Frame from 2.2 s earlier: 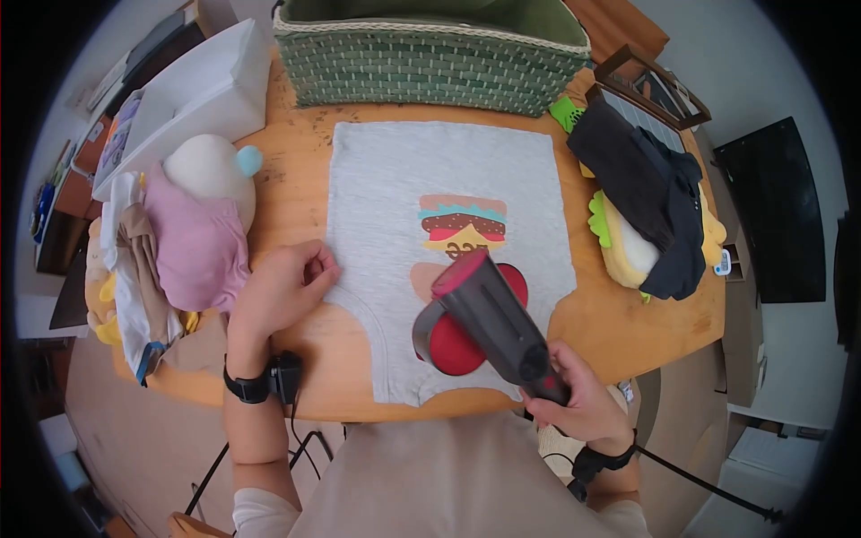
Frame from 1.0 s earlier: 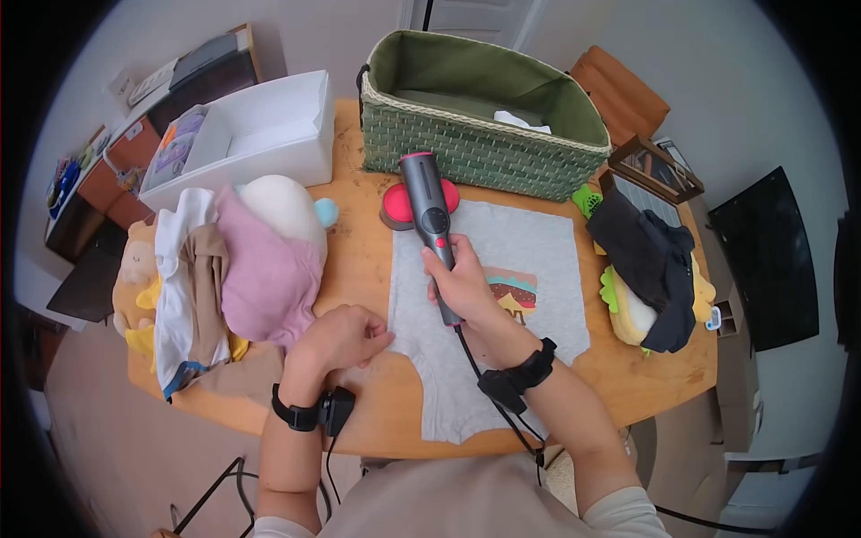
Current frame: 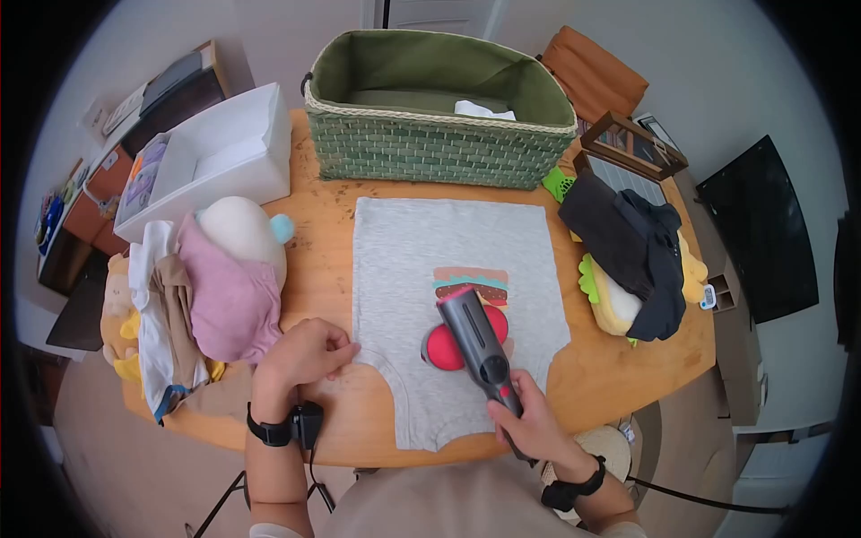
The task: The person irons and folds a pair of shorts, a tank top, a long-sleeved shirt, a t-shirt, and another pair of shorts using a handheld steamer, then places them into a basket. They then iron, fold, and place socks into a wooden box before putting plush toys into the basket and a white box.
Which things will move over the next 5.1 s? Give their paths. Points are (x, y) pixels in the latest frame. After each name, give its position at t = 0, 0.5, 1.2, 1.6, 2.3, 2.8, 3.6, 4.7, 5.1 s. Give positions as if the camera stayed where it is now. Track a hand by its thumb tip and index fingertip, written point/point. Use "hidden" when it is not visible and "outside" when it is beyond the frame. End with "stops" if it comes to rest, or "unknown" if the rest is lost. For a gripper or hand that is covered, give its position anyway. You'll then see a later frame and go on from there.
grey and red handheld steamer: (479, 347) (490, 226) (568, 320) (619, 384) (656, 389) (631, 373) (636, 345) stops
grey tank top with burger print: (457, 307) (457, 307) (457, 307) (457, 307) (457, 307) (457, 307) (457, 307) (466, 304) (502, 316)
left hand: (354, 350)/(340, 366) (356, 350)/(341, 365) (355, 350)/(341, 368) (353, 350)/(341, 365) (355, 350)/(340, 367) (354, 350)/(341, 366) (360, 357)/(341, 367) (394, 197)/(376, 206) (528, 208)/(519, 210)
right hand: (486, 408)/(492, 383) (479, 254)/(489, 255) (570, 379)/(579, 352) (611, 435)/(624, 408) (654, 415)/(639, 407) (631, 395)/(608, 402) (551, 413)/(564, 406) (470, 447)/(477, 437) (555, 426)/(560, 425)

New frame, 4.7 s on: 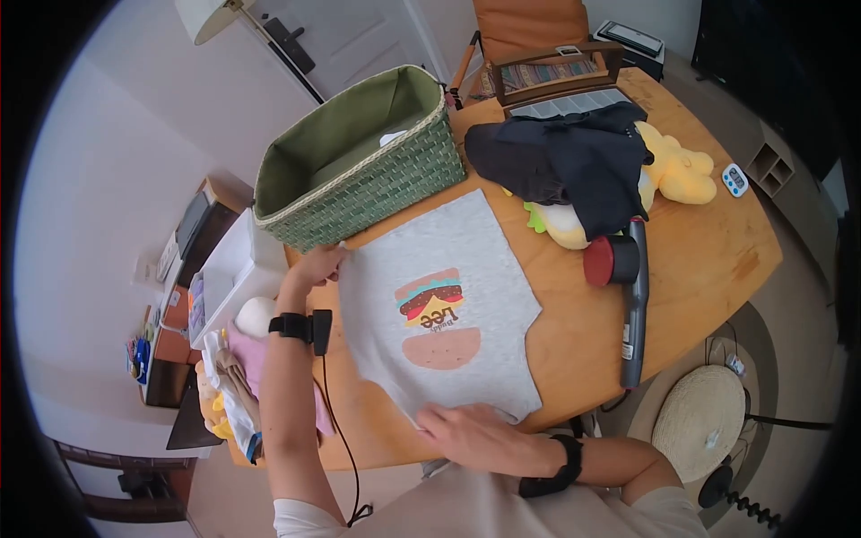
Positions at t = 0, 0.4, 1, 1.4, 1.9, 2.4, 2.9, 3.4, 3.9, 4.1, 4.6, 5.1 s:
grey tank top with burger print: (437, 309) (472, 308) (478, 307) (476, 299) (477, 306) (472, 348) (475, 356) (468, 356) (464, 352) (460, 354) (457, 332) (456, 326)
left hand: (345, 252)/(342, 263) (444, 204)/(440, 210) (499, 311)/(481, 313) (486, 364)/(505, 336) (469, 430)/(481, 398) (443, 464)/(448, 448) (443, 466)/(450, 450) (437, 410)/(448, 396) (454, 427)/(441, 419) (448, 441)/(434, 430) (417, 322)/(411, 312) (441, 400)/(434, 383)
right hand: (429, 437)/(432, 428) (534, 407)/(541, 405) (534, 414)/(537, 401) (550, 418)/(537, 404) (533, 417)/(525, 402) (494, 451)/(497, 430) (526, 452)/(499, 410) (510, 420)/(508, 408) (488, 435)/(464, 378) (481, 435)/(468, 374) (456, 311)/(463, 281) (515, 379)/(503, 355)

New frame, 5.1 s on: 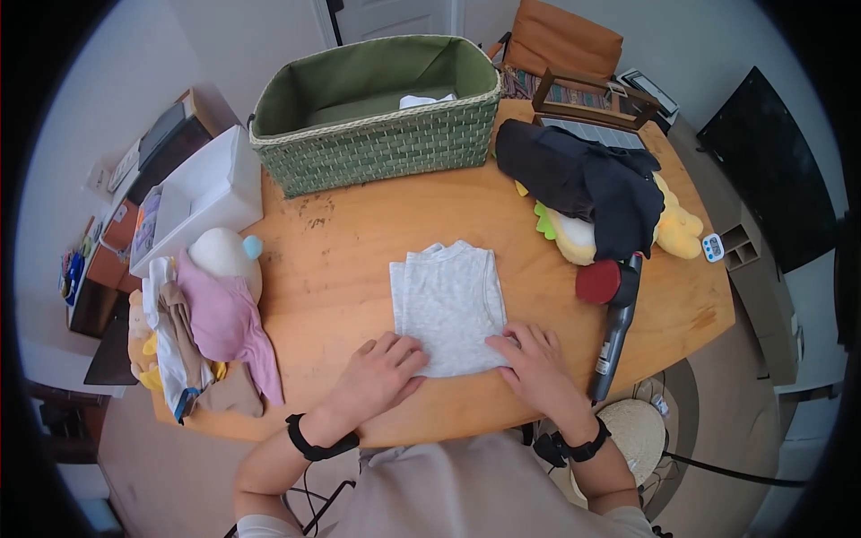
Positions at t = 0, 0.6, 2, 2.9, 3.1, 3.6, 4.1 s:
grey tank top with burger print: (449, 309) (453, 378) (581, 349) (439, 198) (412, 111) stops
green woven basket: (377, 117) (377, 117) (380, 177) (383, 183) (385, 183) (386, 182) (378, 150)
left hand: (420, 384)/(417, 365) (395, 356)/(391, 341) (375, 270)/(372, 248) (385, 324)/(382, 294) (381, 319)/(379, 288) (372, 291)/(370, 263) (364, 215)/(356, 181)
right hand: (500, 374)/(495, 348) (492, 350)/(496, 331) (593, 364)/(604, 305) (459, 241)/(471, 195) (431, 292)/(459, 258) (420, 267)/(459, 245) (397, 165)/(443, 163)

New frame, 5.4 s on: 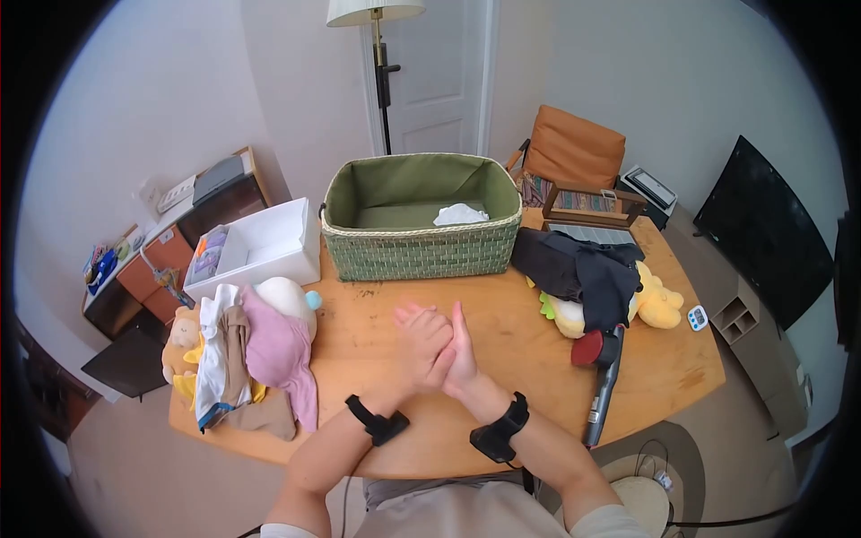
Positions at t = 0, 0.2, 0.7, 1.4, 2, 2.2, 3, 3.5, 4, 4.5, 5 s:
pink tank top with ice cream print: (278, 347) (278, 347) (278, 347) (281, 347) (374, 298) (456, 352) (486, 362) (446, 420) (436, 397) (457, 406) (440, 347)
left hand: (458, 340)/(451, 329) (435, 317)/(429, 326) (437, 345)/(441, 330) (280, 317)/(280, 306) (353, 265)/(359, 262) (456, 406)/(462, 376) (429, 389)/(440, 342) (438, 403)/(470, 341) (408, 361)/(407, 355) (436, 395)/(457, 372) (400, 348)/(394, 333)
right hand: (461, 303)/(416, 296) (448, 328)/(397, 325) (435, 333)/(431, 323) (456, 384)/(475, 399) (451, 384)/(451, 379) (450, 424)/(438, 395) (506, 388)/(475, 341) (473, 457)/(423, 418) (471, 410)/(458, 383) (461, 409)/(451, 392) (496, 323)/(491, 299)

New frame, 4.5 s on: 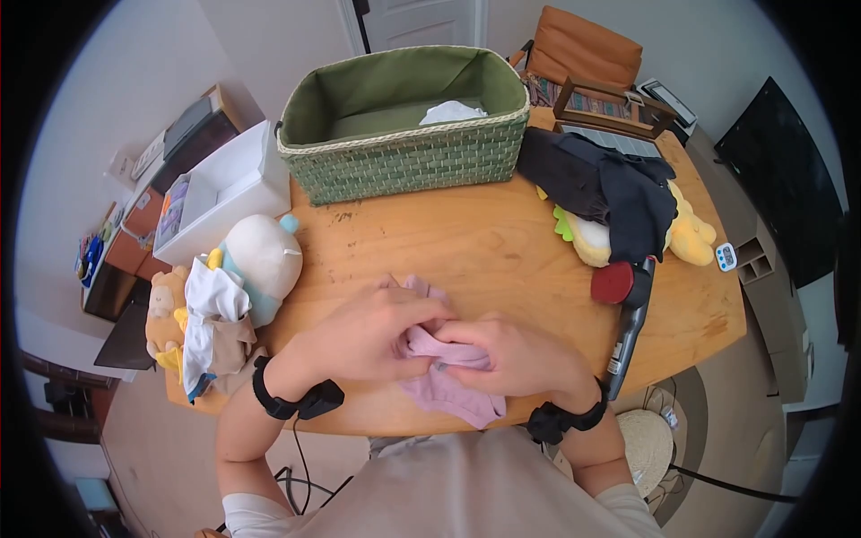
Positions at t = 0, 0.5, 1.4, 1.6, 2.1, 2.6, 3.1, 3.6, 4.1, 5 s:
pink tank top with ice cream print: (449, 366) (417, 303) (384, 248) (344, 304) (434, 346) (436, 322) (437, 322) (434, 327) (433, 327) (434, 308)
left hand: (419, 357)/(446, 327) (355, 312)/(345, 290) (234, 218)/(263, 214) (203, 298)/(225, 284) (303, 219)/(328, 222) (353, 327)/(351, 312) (365, 358)/(356, 356) (339, 369)/(332, 370) (372, 248)/(366, 232) (355, 307)/(340, 311)
right hand: (452, 376)/(440, 352) (497, 266)/(488, 231) (581, 167)/(573, 151) (630, 239)/(636, 218) (532, 237)/(504, 197) (522, 376)/(509, 338) (535, 374)/(529, 340) (530, 358)/(539, 348) (487, 258)/(488, 237) (471, 384)/(462, 353)

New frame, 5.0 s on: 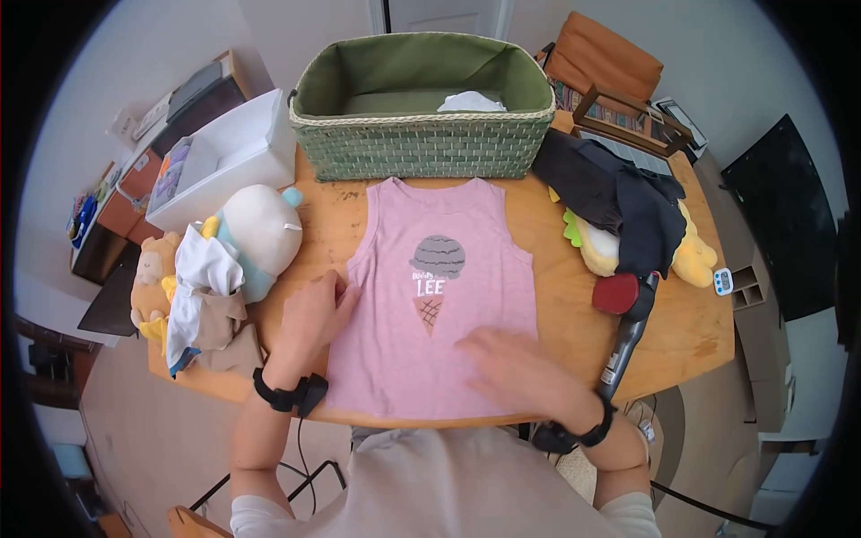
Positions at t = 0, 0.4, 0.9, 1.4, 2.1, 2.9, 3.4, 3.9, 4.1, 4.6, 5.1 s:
pink tank top with ice cream print: (435, 300) (439, 295) (439, 297) (438, 295) (459, 291) (457, 293) (480, 306) (490, 312) (492, 311) (489, 304) (487, 304)
left hand: (354, 291)/(337, 294) (357, 271)/(343, 270) (345, 271)/(336, 262) (341, 338)/(326, 321) (397, 376)/(399, 371) (379, 199)/(364, 193) (427, 181)/(424, 187) (490, 179)/(489, 190) (501, 201)/(499, 206) (466, 268)/(462, 264) (442, 421)/(445, 397)
right hand: (469, 382)/(462, 349) (381, 424)/(365, 409) (356, 403)/(335, 381) (460, 387)/(460, 378) (393, 394)/(404, 371) (400, 414)/(403, 401) (486, 405)/(502, 406) (534, 411)/(540, 420) (534, 408)/(545, 419) (527, 384)/(540, 381) (532, 356)/(535, 334)

